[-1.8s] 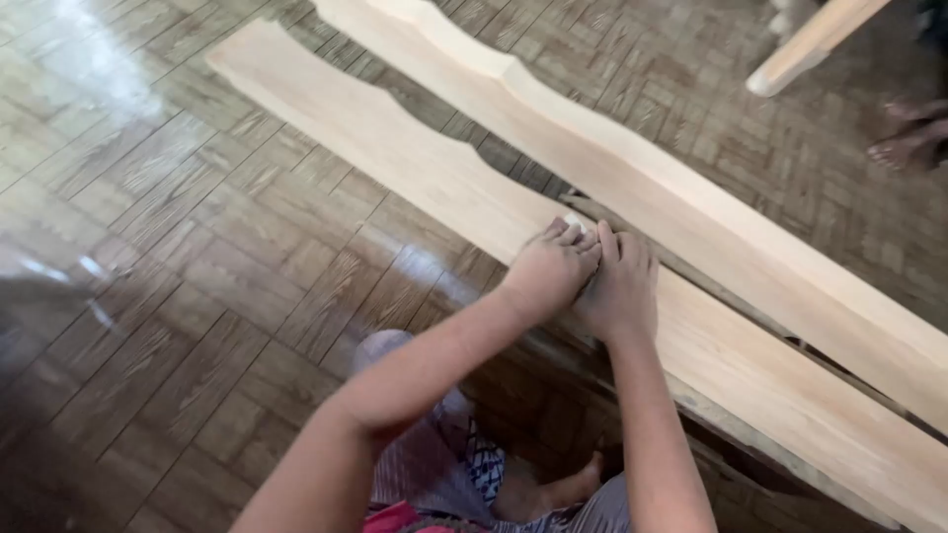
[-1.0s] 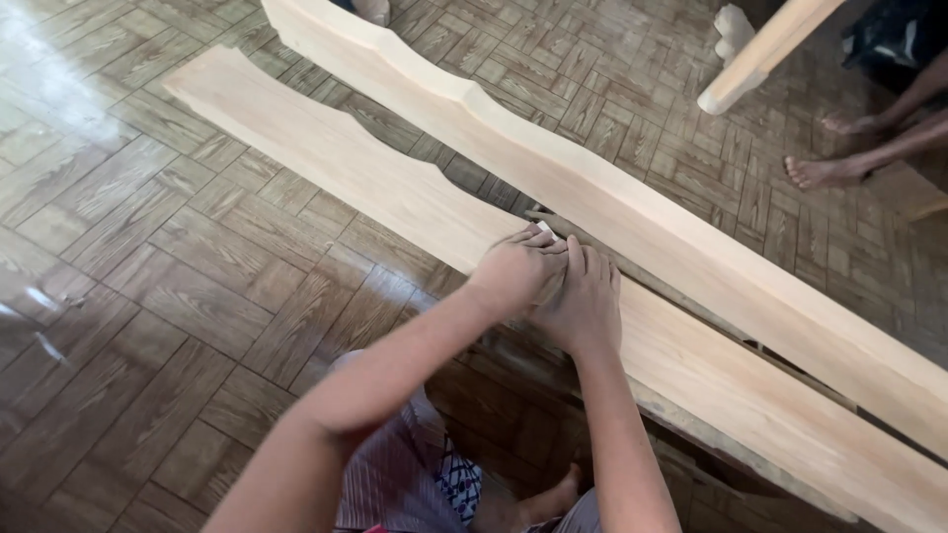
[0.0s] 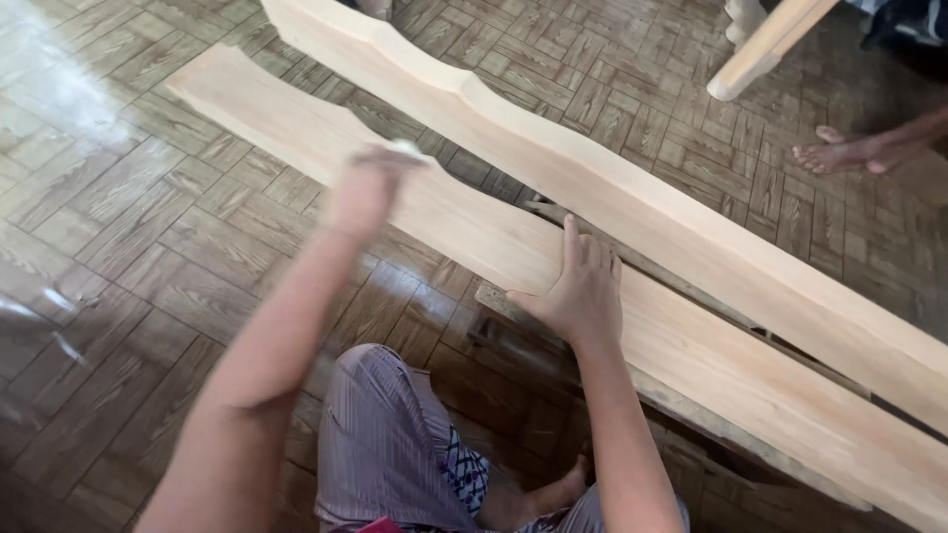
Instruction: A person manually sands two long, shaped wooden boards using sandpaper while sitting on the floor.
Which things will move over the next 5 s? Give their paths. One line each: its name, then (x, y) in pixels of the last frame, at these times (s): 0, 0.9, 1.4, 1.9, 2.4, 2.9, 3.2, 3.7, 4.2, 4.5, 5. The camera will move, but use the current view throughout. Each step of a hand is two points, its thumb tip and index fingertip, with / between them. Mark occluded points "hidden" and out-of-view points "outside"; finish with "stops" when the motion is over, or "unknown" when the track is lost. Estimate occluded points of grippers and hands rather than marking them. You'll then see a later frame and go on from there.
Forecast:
folded maroon and white sandpaper: (403, 152) (337, 151) (462, 222) (512, 222) (514, 255) (567, 258) (500, 230) (479, 200) (490, 200) (442, 168) (510, 262)
left hand: (404, 169)/(412, 178) (346, 169)/(352, 159) (462, 243)/(478, 233) (510, 261)/(511, 264) (526, 264)/(529, 253) (390, 141)/(384, 141) (381, 135)/(380, 144) (375, 133)/(379, 147) (381, 134)/(382, 143) (386, 140)/(383, 144) (374, 135)/(382, 143)
right hand: (508, 301)/(571, 221) (510, 298)/(566, 225) (515, 298)/(563, 226) (515, 284)/(561, 225) (491, 263)/(506, 224) (551, 268)/(544, 256) (503, 255)/(492, 238) (478, 206)/(470, 200) (486, 202)/(481, 193) (443, 176)/(433, 165) (518, 293)/(504, 270)

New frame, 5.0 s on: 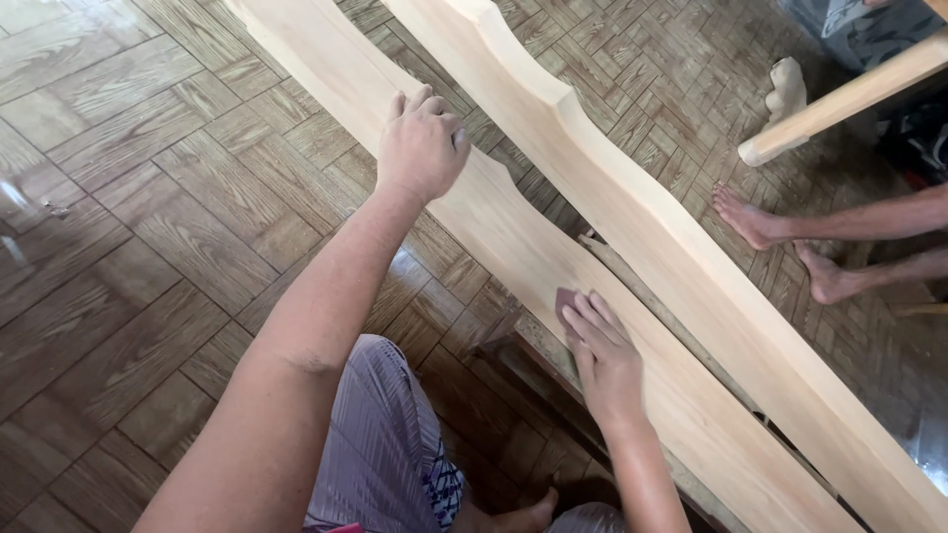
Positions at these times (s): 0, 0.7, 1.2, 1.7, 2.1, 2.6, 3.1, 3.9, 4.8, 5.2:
folded maroon and white sandpaper: (570, 305) (647, 340) (605, 345) (607, 358) (611, 369) (447, 213) (589, 281) (476, 138) (523, 223) (542, 259)
left hand: (461, 128)/(461, 136) (464, 129)/(460, 140) (461, 128)/(462, 142) (461, 126)/(465, 136) (458, 121)/(456, 155) (473, 131)/(467, 139) (504, 174)/(488, 131) (483, 171)/(497, 142) (594, 310)/(602, 291) (603, 342)/(616, 322)
right hand: (570, 338)/(564, 312) (641, 362)/(637, 336) (589, 371)/(582, 341) (596, 393)/(596, 356) (596, 394)/(605, 372) (454, 234)/(442, 210) (603, 269)/(591, 281) (631, 319)/(655, 301) (643, 298)/(631, 305) (642, 302)/(633, 306)

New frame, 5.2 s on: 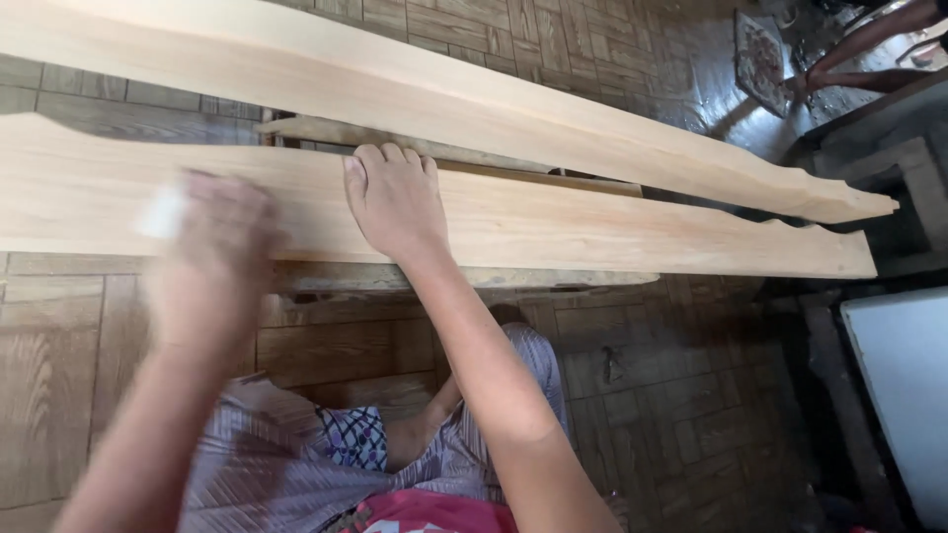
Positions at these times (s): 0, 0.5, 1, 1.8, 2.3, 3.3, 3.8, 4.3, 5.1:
folded maroon and white sandpaper: (175, 212) outside outside outside (195, 177) outside (81, 166) (155, 182) outside
left hand: (338, 242)/(333, 211) outside outside/(3, 176) outside (301, 229)/(271, 170) (88, 194)/(80, 157) outside (229, 276)/(250, 217) outside

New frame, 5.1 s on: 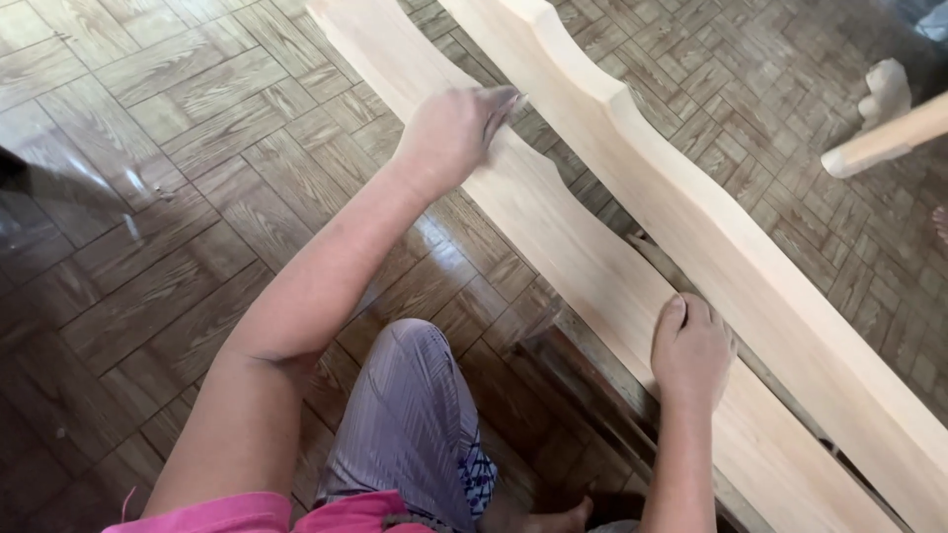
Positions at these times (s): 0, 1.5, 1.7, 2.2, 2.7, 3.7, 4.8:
folded maroon and white sandpaper: (508, 108) (563, 219) (606, 298) (394, 45) (646, 187) (428, 79) (492, 134)
left hand: (512, 103)/(504, 120) (537, 243)/(581, 216) (596, 314)/(620, 318) (391, 54)/(399, 31) (625, 188)/(678, 177) (412, 105)/(448, 78) (489, 157)/(512, 129)

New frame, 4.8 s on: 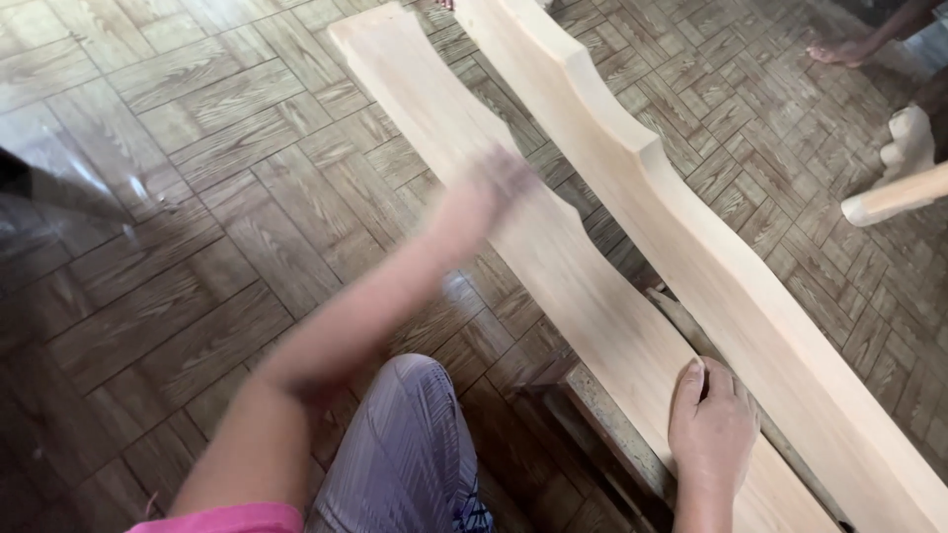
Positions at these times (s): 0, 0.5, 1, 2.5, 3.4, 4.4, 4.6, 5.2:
folded maroon and white sandpaper: (512, 175) (460, 157) (561, 311) outside (709, 427) outside outside (801, 509)
left hand: (507, 198)/(534, 171) (436, 171)/(482, 148) (565, 356)/(582, 320) (720, 369)/(740, 338) (587, 223)/(572, 227) (588, 225)/(581, 228) (588, 223)/(572, 231) (588, 226)/(569, 237)
right hand: (698, 369)/(700, 363) (698, 372)/(695, 365) (696, 367)/(700, 360) outside (689, 437)/(698, 408) outside/(816, 521) outside (772, 513)/(763, 491)

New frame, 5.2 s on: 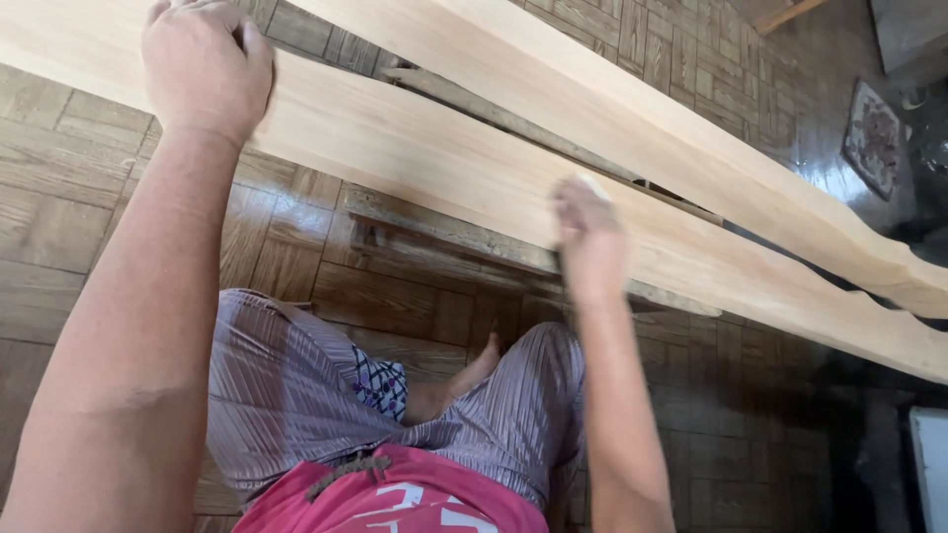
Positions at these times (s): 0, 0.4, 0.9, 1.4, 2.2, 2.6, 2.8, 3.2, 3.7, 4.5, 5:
folded maroon and white sandpaper: (582, 192) (717, 257) (482, 164) (620, 167) (524, 173) (726, 233) (626, 202) (618, 202) (564, 184) (691, 254) (745, 285)
right hand: (565, 210)/(554, 197) (715, 255)/(702, 255) (468, 187)/(473, 161) (624, 165)/(617, 169) (523, 178)/(530, 172) (731, 230)/(728, 230) (626, 202)/(613, 201) (613, 205)/(609, 193) (561, 197)/(554, 181) (699, 259)/(693, 238) (753, 286)/(754, 276)

